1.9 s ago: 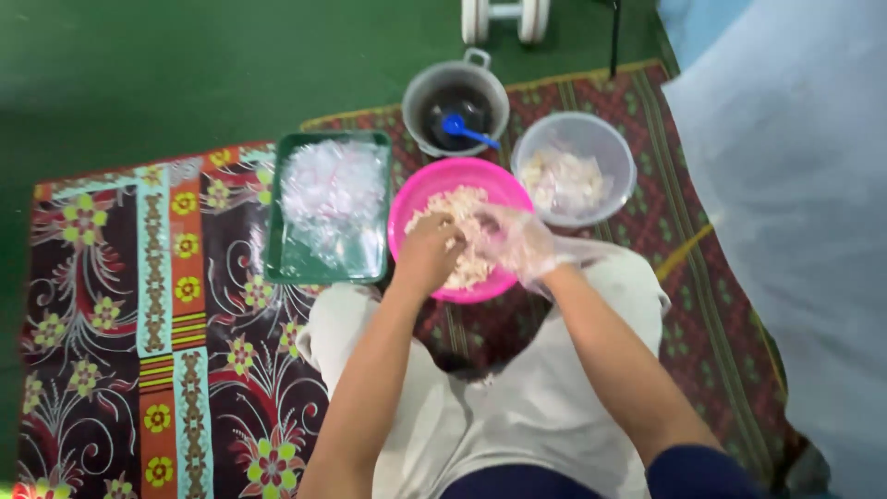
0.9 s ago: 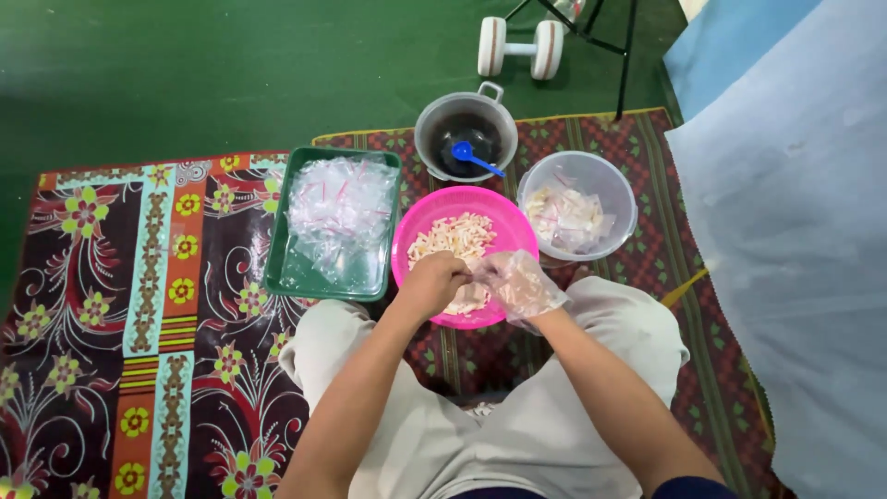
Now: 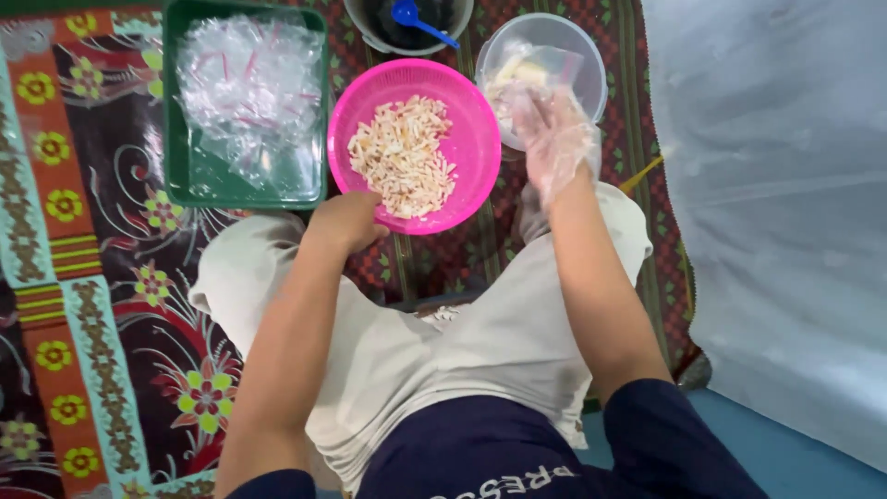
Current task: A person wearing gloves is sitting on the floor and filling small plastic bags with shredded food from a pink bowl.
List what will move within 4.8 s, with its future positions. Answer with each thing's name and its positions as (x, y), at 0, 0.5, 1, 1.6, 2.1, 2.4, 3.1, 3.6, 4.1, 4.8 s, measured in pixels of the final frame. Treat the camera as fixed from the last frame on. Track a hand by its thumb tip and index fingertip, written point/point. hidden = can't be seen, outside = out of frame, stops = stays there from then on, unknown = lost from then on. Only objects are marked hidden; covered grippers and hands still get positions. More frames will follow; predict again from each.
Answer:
small clear zip bag: hidden hidden hidden hidden (293, 122) (442, 182) (426, 162) (434, 157) (444, 165) (443, 175)
left hand: (383, 234)/(377, 208) (374, 233)/(365, 206) (286, 166)/(275, 141) (256, 137)/(261, 136) (295, 127)/(300, 120) (420, 188)/(433, 173) (406, 156)/(408, 148) (419, 163)/(419, 158) (441, 179)/(439, 175) (420, 178)/(433, 172)
right hand: (557, 95)/(546, 95) (431, 271)/(428, 255) (430, 253)/(435, 254) (424, 274)/(431, 265) (435, 226)/(426, 200) (452, 205)/(444, 114) (440, 171)/(440, 148) (448, 167)/(446, 155) (442, 174)/(445, 156) (440, 171)/(444, 169)

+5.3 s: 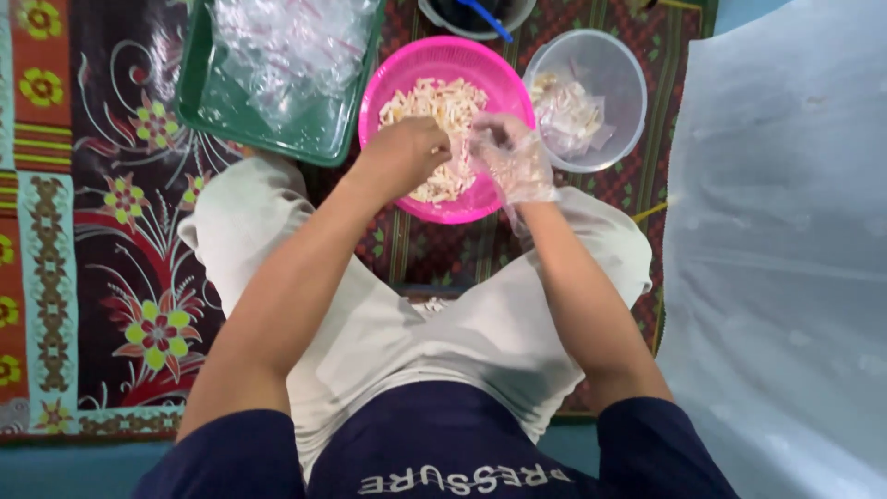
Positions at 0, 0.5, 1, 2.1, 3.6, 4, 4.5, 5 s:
small clear zip bag: (462, 150) (416, 91) (395, 89) (455, 132) (456, 138) (457, 147) (457, 146) (496, 130)
left hand: (444, 157)/(443, 153) (417, 104)/(416, 105) (397, 99)/(393, 97) (438, 144)/(432, 142) (436, 147)/(432, 144) (436, 144)/(445, 139) (438, 148)/(437, 141) (423, 151)/(424, 126)
right hand: (465, 144)/(474, 121) (468, 159)/(456, 146) (431, 158)/(420, 130) (487, 148)/(469, 118) (454, 135)/(461, 126) (454, 144)/(461, 137) (453, 149)/(455, 140) (487, 127)/(491, 132)

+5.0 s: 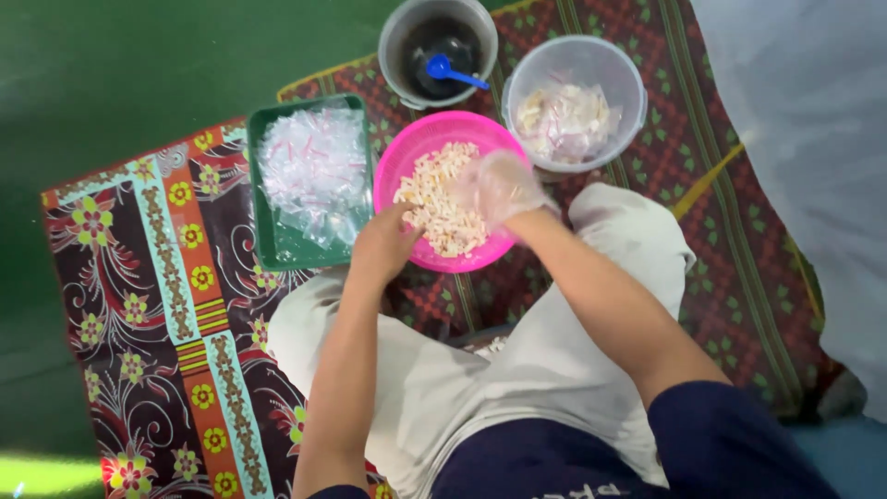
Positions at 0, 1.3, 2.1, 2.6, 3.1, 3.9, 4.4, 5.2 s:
small clear zip bag: hidden hidden (440, 237) (446, 205) (447, 211) (465, 208) (464, 208) (455, 218)
left hand: (419, 233)/(413, 212) (321, 235)/(326, 215) (427, 243)/(421, 225) (418, 212)/(417, 205) (436, 214)/(435, 206) (455, 221)/(455, 221) (456, 219)/(452, 216) (453, 219)/(455, 223)
right hand: (465, 189)/(470, 190) (447, 281)/(457, 269) (448, 247)/(439, 222) (467, 205)/(467, 189) (447, 221)/(448, 218) (455, 210)/(459, 201) (464, 209)/(465, 206) (446, 214)/(451, 206)

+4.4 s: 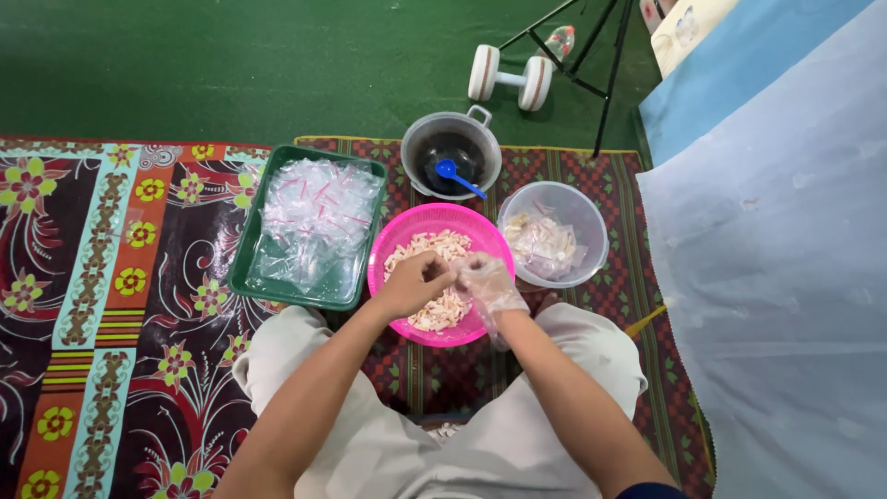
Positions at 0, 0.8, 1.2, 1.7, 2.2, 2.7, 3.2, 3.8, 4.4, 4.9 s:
small clear zip bag: (456, 273) (448, 279) (450, 280) (433, 279) (452, 297) (457, 304) (456, 311) (424, 274) (390, 247) (386, 248)
left hand: (450, 280)/(445, 277) (445, 280)/(445, 284) (442, 279)/(436, 288) (410, 281)/(402, 282) (437, 306)/(446, 292) (444, 316)/(447, 311) (442, 323)/(442, 320) (413, 280)/(412, 278) (389, 251)/(384, 251) (384, 250)/(379, 252)
right hand: (454, 275)/(455, 273) (443, 273)/(448, 268) (441, 282)/(450, 277) (453, 281)/(465, 278) (455, 283)/(458, 282) (451, 297)/(453, 291) (459, 313)/(460, 306) (462, 264)/(469, 263) (425, 297)/(434, 242) (439, 293)/(430, 263)

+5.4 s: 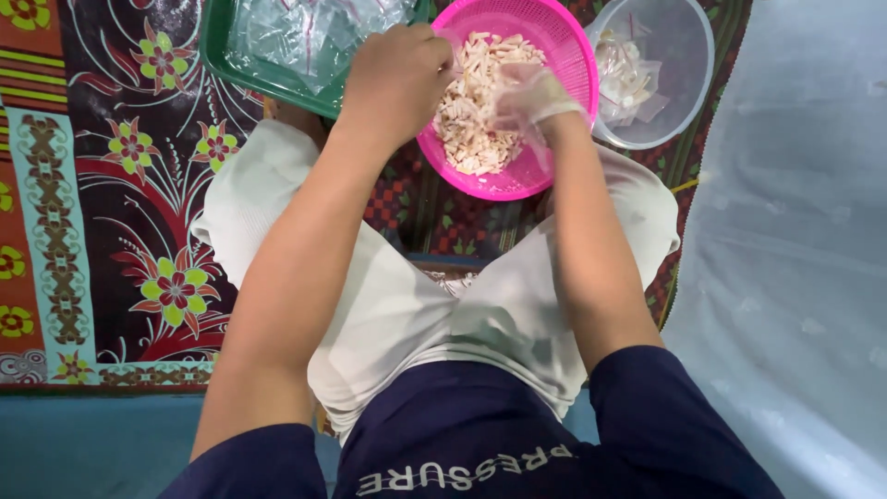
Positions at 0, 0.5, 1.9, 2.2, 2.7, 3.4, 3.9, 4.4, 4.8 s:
small clear zip bag: (453, 62) (457, 63) (497, 66) (529, 102) (529, 111) (527, 110) (527, 132) (521, 131) (528, 113)
left hand: (447, 66)/(441, 63) (445, 72)/(440, 68) (485, 75)/(478, 68) (506, 113)/(503, 113) (505, 121)/(504, 117) (505, 130)/(509, 119) (507, 139)/(520, 129) (508, 139)/(507, 128) (503, 123)/(501, 104)
right hand: (500, 114)/(501, 67) (459, 108)/(461, 72) (551, 99)/(552, 68) (573, 111)/(574, 76) (554, 119)/(545, 94) (536, 121)/(543, 98) (532, 146)/(526, 121) (521, 137)/(521, 121) (543, 124)/(537, 111)

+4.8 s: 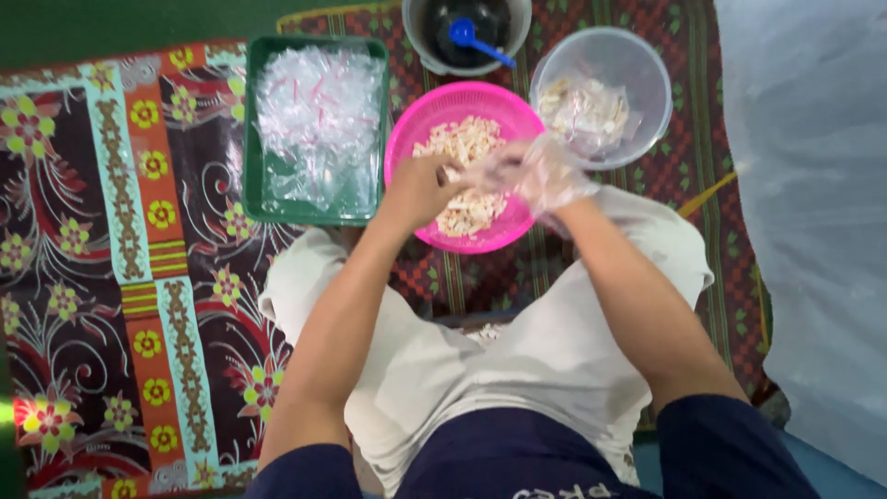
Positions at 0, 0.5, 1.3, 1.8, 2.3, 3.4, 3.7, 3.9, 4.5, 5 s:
small clear zip bag: hidden hidden hidden (457, 169) (475, 189) (478, 212) (479, 207) (480, 206) (476, 179) (476, 179)
left hand: (461, 188)/(457, 175) (322, 183)/(313, 166) (323, 183)/(304, 170) (439, 184)/(443, 158) (464, 189)/(461, 168) (473, 194)/(474, 185) (468, 194)/(471, 184) (467, 198)/(470, 194) (470, 198)/(469, 198) (480, 204)/(480, 203)
right hand: (494, 176)/(488, 169) (511, 178)/(517, 167) (499, 226)/(499, 198) (497, 178)/(478, 139) (489, 186)/(485, 169) (489, 198)/(485, 168) (494, 199)/(487, 169) (492, 200)/(483, 170) (488, 190)/(495, 171) (478, 193)/(485, 169)

